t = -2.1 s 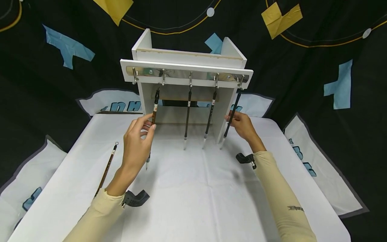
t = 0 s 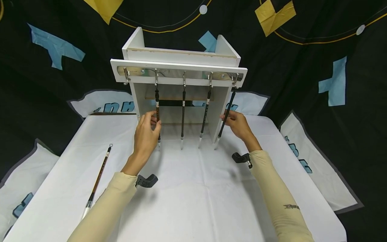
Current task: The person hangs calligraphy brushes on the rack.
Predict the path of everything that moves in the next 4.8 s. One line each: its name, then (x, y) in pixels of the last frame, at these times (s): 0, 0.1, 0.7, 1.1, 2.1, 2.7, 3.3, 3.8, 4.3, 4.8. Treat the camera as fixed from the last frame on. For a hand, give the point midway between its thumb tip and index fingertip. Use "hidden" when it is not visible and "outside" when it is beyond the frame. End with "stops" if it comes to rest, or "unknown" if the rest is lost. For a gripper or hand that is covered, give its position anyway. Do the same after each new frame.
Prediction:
reddish-brown calligraphy brush: (99, 178) (99, 178) (99, 178) (100, 178) (102, 178) (102, 178) (101, 172) (107, 160) (117, 141) (120, 132)
left hand: (155, 117) (155, 117) (154, 119) (124, 122) (102, 168) (102, 169) (102, 161) (108, 145) (117, 131) (120, 122)

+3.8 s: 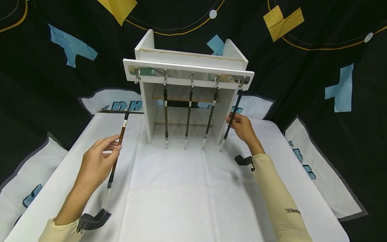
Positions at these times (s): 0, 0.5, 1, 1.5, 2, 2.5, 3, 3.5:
reddish-brown calligraphy brush: (117, 155) (128, 137) (130, 128) (131, 127) (134, 125) (139, 119) (142, 117) (143, 117)
left hand: (117, 141) (126, 128) (129, 119) (130, 117) (132, 117) (135, 116) (139, 115) (139, 116)

